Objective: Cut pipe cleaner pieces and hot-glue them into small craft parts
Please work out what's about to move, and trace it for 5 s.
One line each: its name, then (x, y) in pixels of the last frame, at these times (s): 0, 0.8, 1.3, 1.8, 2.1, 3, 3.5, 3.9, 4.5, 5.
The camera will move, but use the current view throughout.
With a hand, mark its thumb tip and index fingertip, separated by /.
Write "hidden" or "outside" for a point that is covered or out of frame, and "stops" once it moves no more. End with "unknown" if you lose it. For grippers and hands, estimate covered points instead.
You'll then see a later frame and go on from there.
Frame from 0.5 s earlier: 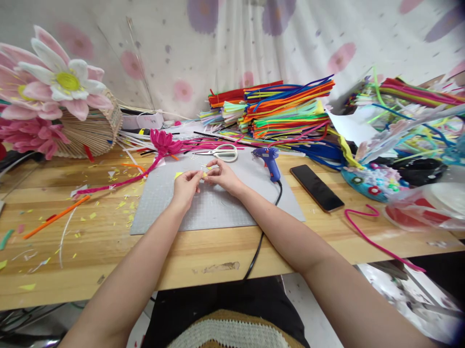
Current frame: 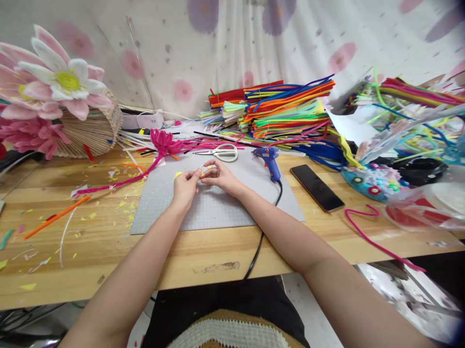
blue hot glue gun: (270, 159) (270, 159) (270, 159) (270, 159) (270, 159) (270, 159) (270, 159) (265, 155) (230, 174) (230, 175)
right hand: (202, 182)/(205, 167) (205, 175)/(210, 164) (204, 173)/(213, 164) (203, 176)/(209, 164) (203, 180)/(207, 167) (211, 174)/(216, 167) (269, 170)/(277, 171) (253, 158)/(255, 163) (227, 181)/(230, 183) (225, 182)/(226, 181)

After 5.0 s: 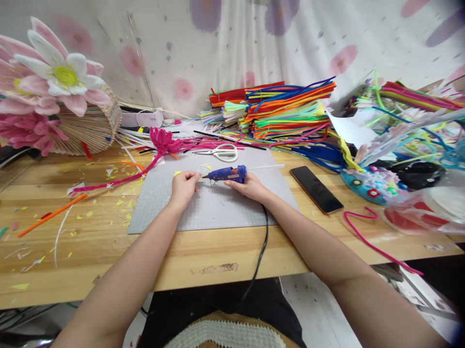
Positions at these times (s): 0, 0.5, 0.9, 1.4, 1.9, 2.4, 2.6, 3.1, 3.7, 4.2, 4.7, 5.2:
blue hot glue gun: (230, 175) (230, 175) (230, 174) (230, 173) (242, 163) (271, 155) (268, 155) stops
small yellow and white craft piece: (201, 177) (202, 176) (202, 175) (202, 175) (202, 173) (197, 169) (198, 168) (195, 172) (186, 169) (195, 172) (197, 177) (199, 177)
left hand: (201, 174)/(202, 176) (202, 173)/(202, 176) (202, 174)/(202, 177) (203, 175)/(203, 178) (204, 172)/(202, 177) (198, 169)/(195, 173) (198, 168)/(195, 173) (199, 171)/(192, 177) (188, 162)/(186, 167) (196, 169)/(186, 165) (199, 174)/(189, 166) (200, 174)/(189, 168)
right hand: (225, 182)/(225, 181) (225, 182)/(225, 180) (225, 182)/(224, 178) (226, 180)/(225, 179) (235, 167)/(238, 174) (262, 156)/(266, 164) (258, 160)/(265, 163) (218, 181)/(225, 181) (200, 178)/(203, 180) (200, 176)/(201, 180) (198, 179)/(201, 182) (199, 181)/(204, 183)

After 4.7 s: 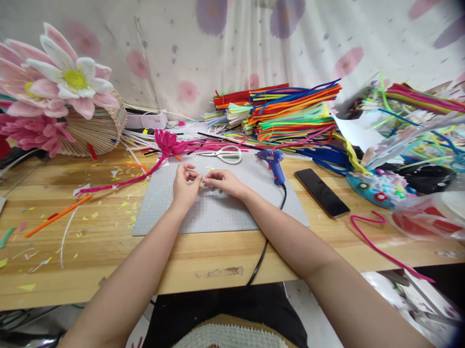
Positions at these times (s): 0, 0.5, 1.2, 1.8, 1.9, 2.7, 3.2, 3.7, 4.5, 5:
white-handled scissors: (225, 154) (225, 154) (225, 154) (225, 154) (225, 154) (220, 155) (228, 169) (223, 178) stops
small yellow and white craft piece: (201, 179) (203, 179) (205, 178) (202, 178) (202, 178) (185, 173) (194, 170) stops
left hand: (203, 176)/(194, 168) (205, 176)/(194, 170) (207, 175)/(194, 168) (203, 174)/(190, 168) (202, 173)/(189, 169) (186, 167)/(173, 166) (193, 167)/(181, 165) stops
right hand: (203, 181)/(205, 184) (203, 183)/(208, 185) (205, 182)/(205, 183) (202, 180)/(204, 184) (202, 180)/(205, 184) (227, 155)/(226, 153) (226, 174)/(233, 170) (221, 184)/(229, 176) stops

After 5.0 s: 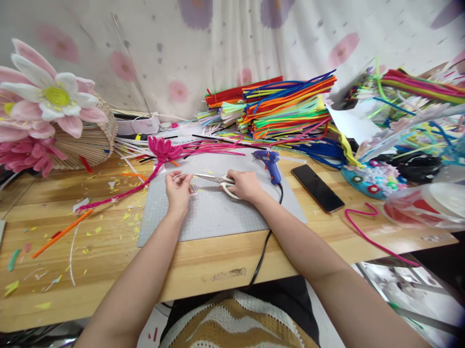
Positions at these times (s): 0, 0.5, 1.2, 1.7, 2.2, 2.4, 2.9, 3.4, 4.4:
white-handled scissors: (222, 182) (221, 182) (221, 182) (221, 182) (236, 166) (237, 170) (242, 173) stops
small yellow and white craft piece: (193, 175) (193, 176) (192, 176) (193, 177) (194, 176) (194, 177) (194, 177) (204, 172) (203, 176)
left hand: (192, 175)/(180, 173) (192, 174)/(180, 174) (190, 173)/(178, 173) (191, 174)/(178, 175) (192, 174)/(180, 174) (194, 174)/(182, 173) (194, 175)/(183, 174) (191, 172)/(187, 171) (195, 173)/(192, 177)
right hand: (222, 185)/(229, 180) (222, 188)/(228, 181) (222, 186)/(228, 179) (225, 186)/(228, 180) (237, 173)/(243, 167) (241, 172)/(244, 168) (193, 175)/(196, 182) (203, 173)/(205, 180) (202, 178)/(203, 186)

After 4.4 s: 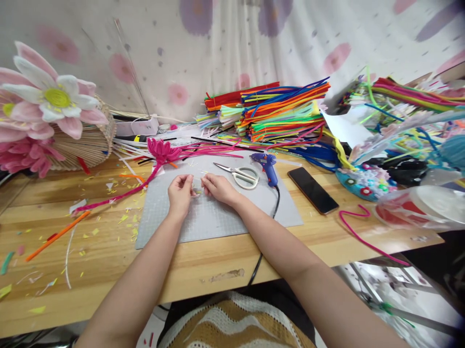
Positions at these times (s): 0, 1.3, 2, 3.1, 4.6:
left hand: (194, 175)/(191, 179) (186, 172)/(185, 179) (175, 170)/(171, 188) (179, 174)/(182, 174) (195, 189)/(194, 190)
right hand: (201, 180)/(202, 188) (199, 183)/(200, 185) (205, 177)/(210, 175) (198, 186)/(205, 179) (211, 185)/(209, 181)

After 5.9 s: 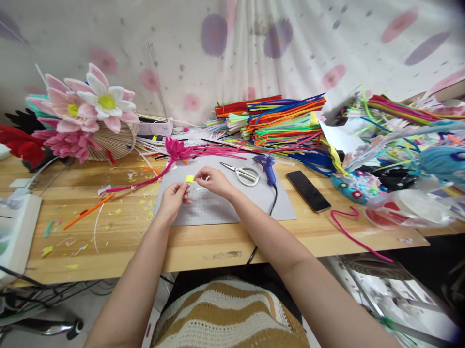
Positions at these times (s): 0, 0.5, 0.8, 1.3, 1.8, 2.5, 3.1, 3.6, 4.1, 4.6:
left hand: (191, 182)/(190, 186) (164, 183)/(153, 172) (181, 183)/(176, 172) (202, 181)/(204, 176) (213, 182)/(215, 178) (204, 172)/(201, 170) (209, 175)/(207, 174) (206, 176)/(204, 165) (193, 168)/(194, 168) (187, 165)/(186, 171)
right hand: (198, 180)/(195, 181) (190, 189)/(194, 190) (219, 181)/(216, 177) (216, 178)/(213, 172) (221, 173)/(224, 168) (219, 182)/(214, 176) (206, 168)/(210, 162) (202, 170)/(210, 165) (205, 169)/(214, 166) (224, 171)/(225, 168)

